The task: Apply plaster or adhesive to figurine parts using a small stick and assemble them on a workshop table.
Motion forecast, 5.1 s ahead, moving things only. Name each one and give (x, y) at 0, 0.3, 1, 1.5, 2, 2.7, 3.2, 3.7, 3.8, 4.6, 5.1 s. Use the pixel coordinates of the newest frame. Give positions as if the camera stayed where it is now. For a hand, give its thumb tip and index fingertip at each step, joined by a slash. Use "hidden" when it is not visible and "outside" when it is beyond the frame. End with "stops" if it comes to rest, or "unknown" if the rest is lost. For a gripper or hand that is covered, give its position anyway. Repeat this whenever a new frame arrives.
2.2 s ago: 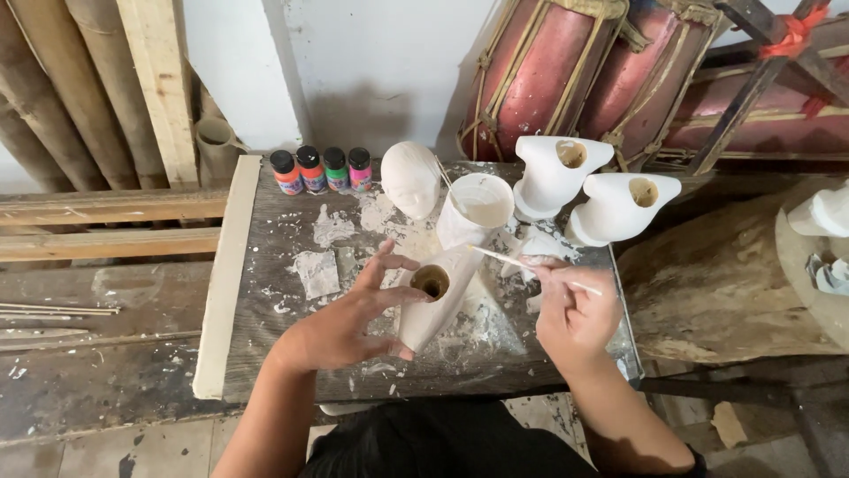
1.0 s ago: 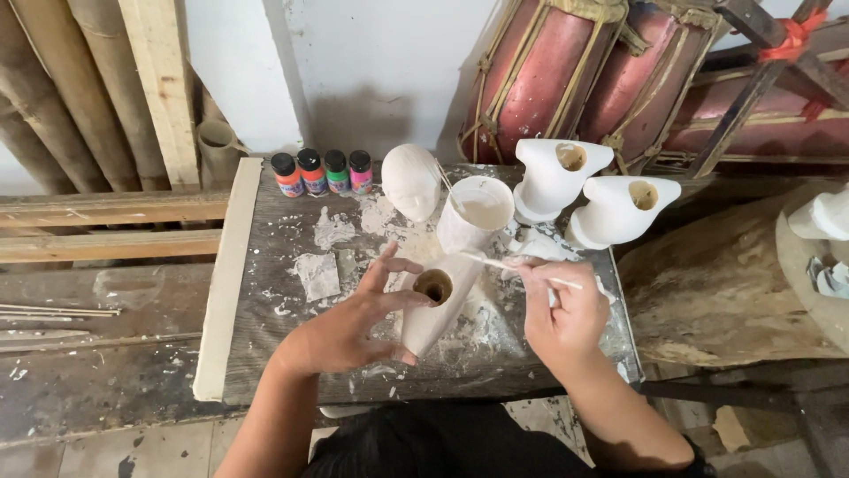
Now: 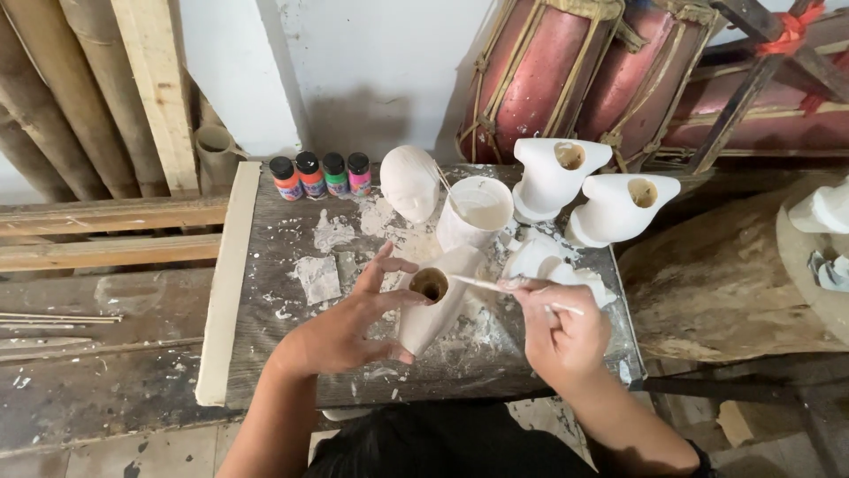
cream figurine torso with neck hole: (436, 299) (436, 301) (413, 288) (404, 280) (400, 277) (402, 279) (402, 279) (402, 281) (403, 281) stops
thin plaster-coated applicator stick: (517, 293) (526, 280) (482, 214) (521, 198) (508, 211) (524, 222) (474, 299) (470, 310) (476, 300) (485, 286) (496, 271)
left hand: (404, 354)/(428, 303) (406, 365)/(428, 313) (375, 345)/(397, 290) (361, 332)/(383, 280) (356, 325)/(378, 273) (354, 323)/(377, 278) (354, 325)/(380, 278) (350, 328)/(380, 282) (352, 328)/(380, 281) (355, 330)/(383, 285) (362, 334)/(388, 289)
right hand: (523, 296)/(535, 296) (529, 284)/(538, 292) (481, 213)/(482, 216) (541, 188)/(539, 184) (526, 216)/(512, 213) (546, 227)/(545, 223) (482, 305)/(484, 306) (482, 321)/(481, 316) (492, 309)/(491, 304) (500, 292)/(502, 287) (501, 275)/(497, 275)

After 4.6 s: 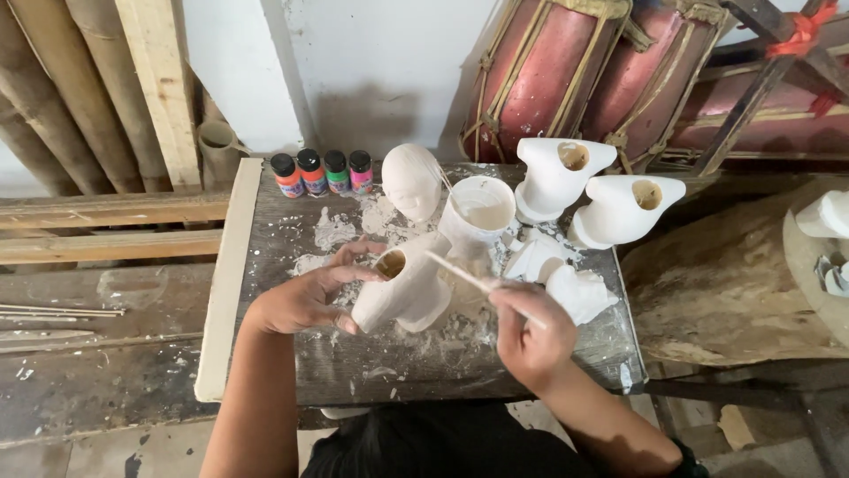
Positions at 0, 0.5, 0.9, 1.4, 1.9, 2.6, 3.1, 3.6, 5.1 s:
cream figurine torso with neck hole: (406, 283) (409, 286) (409, 287) (404, 281) (404, 280) (413, 283) (405, 277) (396, 273) (412, 262)
thin plaster-coated applicator stick: (486, 288) (497, 273) (493, 273) (460, 307) (453, 313) (459, 304) (448, 311) (460, 296) (510, 252)
left hand: (354, 330)/(383, 286) (361, 334)/(388, 289) (362, 335)/(390, 291) (353, 328)/(381, 282) (351, 327)/(382, 281) (365, 333)/(392, 287) (354, 323)/(383, 278) (345, 317)/(370, 273) (362, 291)/(388, 249)
right hand: (501, 294)/(503, 289) (502, 278)/(499, 277) (501, 279)/(494, 274) (470, 321)/(470, 316) (465, 327)/(464, 320) (464, 313)/(464, 311) (458, 319)/(453, 316) (475, 303)/(471, 306) (533, 252)/(528, 249)

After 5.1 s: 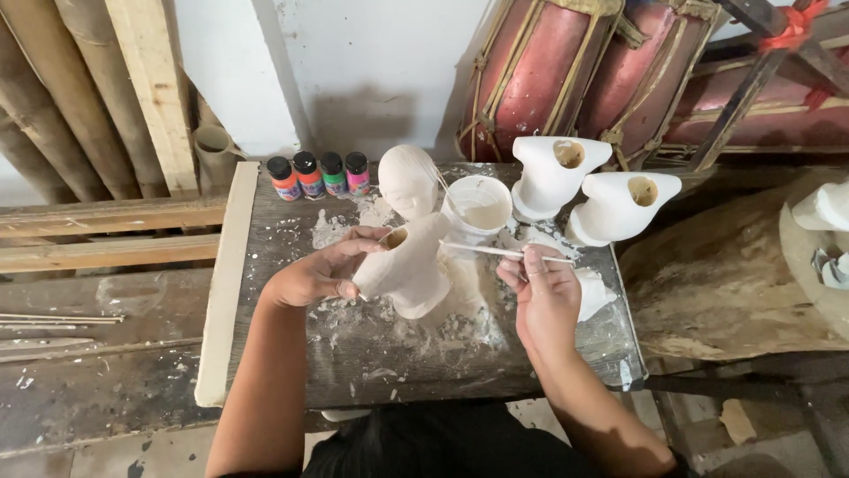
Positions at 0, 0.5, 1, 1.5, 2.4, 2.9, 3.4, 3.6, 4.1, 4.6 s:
cream figurine torso with neck hole: (410, 264) (398, 259) (398, 261) (395, 254) (428, 265) (431, 266) (430, 263) stops
thin plaster-coated applicator stick: (507, 252) (541, 219) (485, 216) (507, 216) (500, 301) (501, 301) (492, 305) (512, 281) (495, 301) (493, 306)
left hand: (360, 294)/(385, 252) (353, 282)/(371, 243) (382, 305)/(374, 251) (356, 279)/(358, 240) (366, 285)/(390, 246) (369, 285)/(389, 245) (368, 282)/(392, 243) (372, 281)/(392, 241) (369, 282)/(389, 241) (362, 281)/(388, 245)
right hand: (530, 253)/(525, 250) (560, 214)/(563, 208) (480, 223)/(482, 225) (513, 215)/(508, 208) (515, 310)/(533, 311) (517, 310)/(527, 309) (506, 313)/(524, 316) (524, 288)/(537, 297) (508, 308)/(519, 318) (505, 317)/(523, 314)

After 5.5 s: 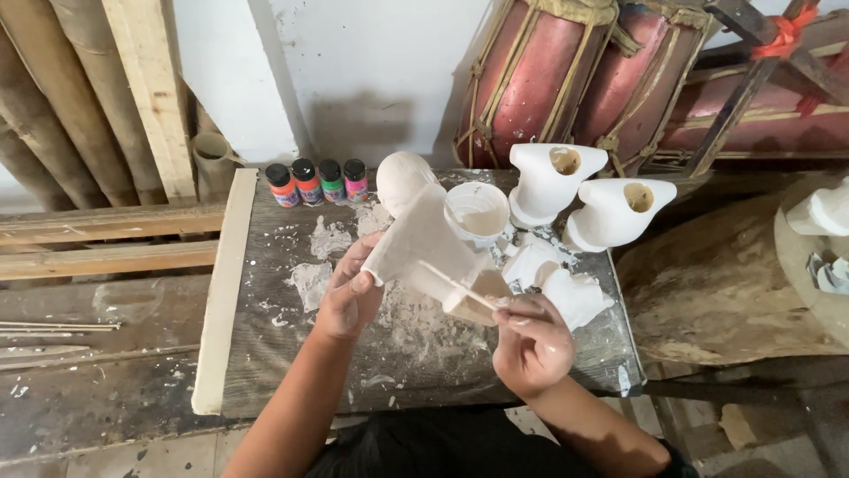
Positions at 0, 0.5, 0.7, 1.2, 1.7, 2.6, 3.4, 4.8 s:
thin plaster-coated applicator stick: (479, 299) (462, 306) (459, 306) (466, 297) (454, 304) (462, 303) (486, 292) (514, 279)
right hand: (499, 315)/(512, 318) (486, 322)/(500, 331) (485, 324)/(499, 326) (485, 316)/(494, 332) (475, 325)/(491, 334) (482, 326)/(498, 333) (506, 306)/(511, 318) (530, 288)/(543, 290)

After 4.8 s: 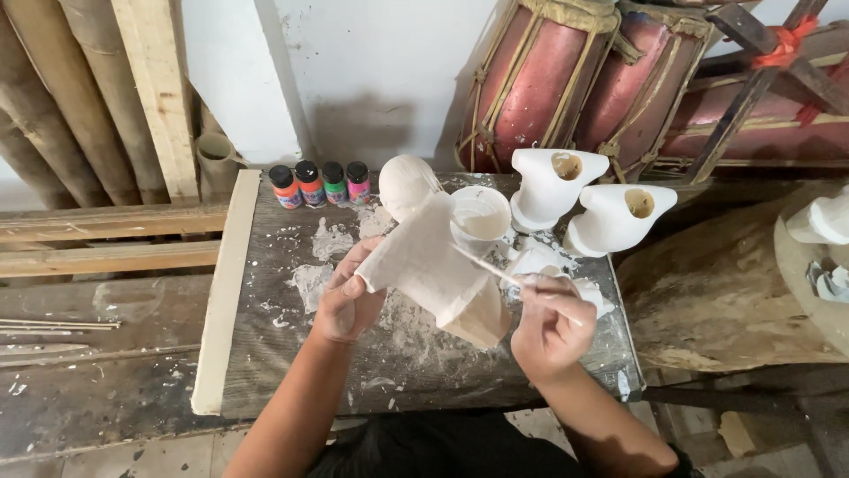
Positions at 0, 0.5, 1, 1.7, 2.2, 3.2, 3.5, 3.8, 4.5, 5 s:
cream figurine torso with neck hole: (428, 264) (427, 266) (425, 263) (424, 267) (419, 268) (424, 281) stops
thin plaster-coated applicator stick: (516, 283) (517, 282) (502, 307) (509, 287) (513, 256) (510, 216) (529, 208) (538, 211) (529, 217) (523, 222)
left hand: (360, 282)/(389, 245) (358, 283)/(382, 240) (356, 280)/(385, 244) (354, 282)/(378, 240) (353, 284)/(377, 245) (396, 309)/(403, 266) (398, 312)/(403, 270) (399, 311)/(402, 269) (406, 315)/(403, 269) (408, 317)/(403, 269)
right hand: (531, 292)/(544, 294) (526, 290)/(538, 303) (513, 320)/(526, 319) (524, 299)/(535, 307) (529, 270)/(540, 273) (503, 219)/(496, 216) (572, 194)/(569, 190) (587, 204)/(577, 203) (570, 211)/(562, 216) (549, 220)/(543, 217)

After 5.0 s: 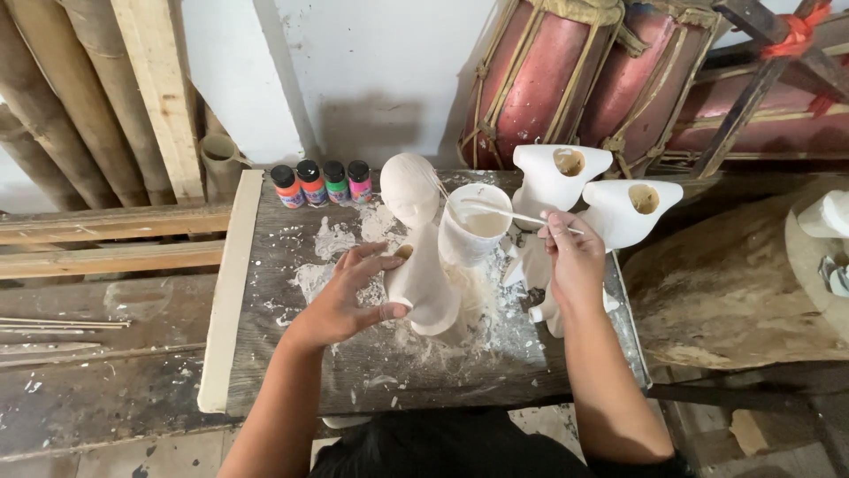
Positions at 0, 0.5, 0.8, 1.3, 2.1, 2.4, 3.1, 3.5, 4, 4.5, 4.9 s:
cream figurine torso with neck hole: (421, 280) (419, 279) (419, 278) (418, 266) (415, 268) (415, 267) (415, 252) stops
thin plaster-coated applicator stick: (525, 218) (539, 226) (538, 229) (522, 275) (485, 331) (494, 314) (492, 304) (484, 317) (470, 324) (460, 320) (458, 323)
left hand: (409, 314)/(403, 266) (411, 320)/(403, 264) (407, 308)/(404, 266) (353, 281)/(376, 242) (344, 285)/(375, 242) (346, 286)/(377, 243) (352, 268)/(377, 228) stops
right hand: (551, 216)/(545, 213) (566, 235)/(548, 237) (564, 230)/(557, 235) (554, 282)/(546, 275) (507, 344)/(495, 330) (514, 328)/(510, 324) (509, 319)/(504, 308) (499, 337)/(495, 322) (486, 338)/(480, 331) (477, 338)/(471, 328) (475, 339)/(469, 331)

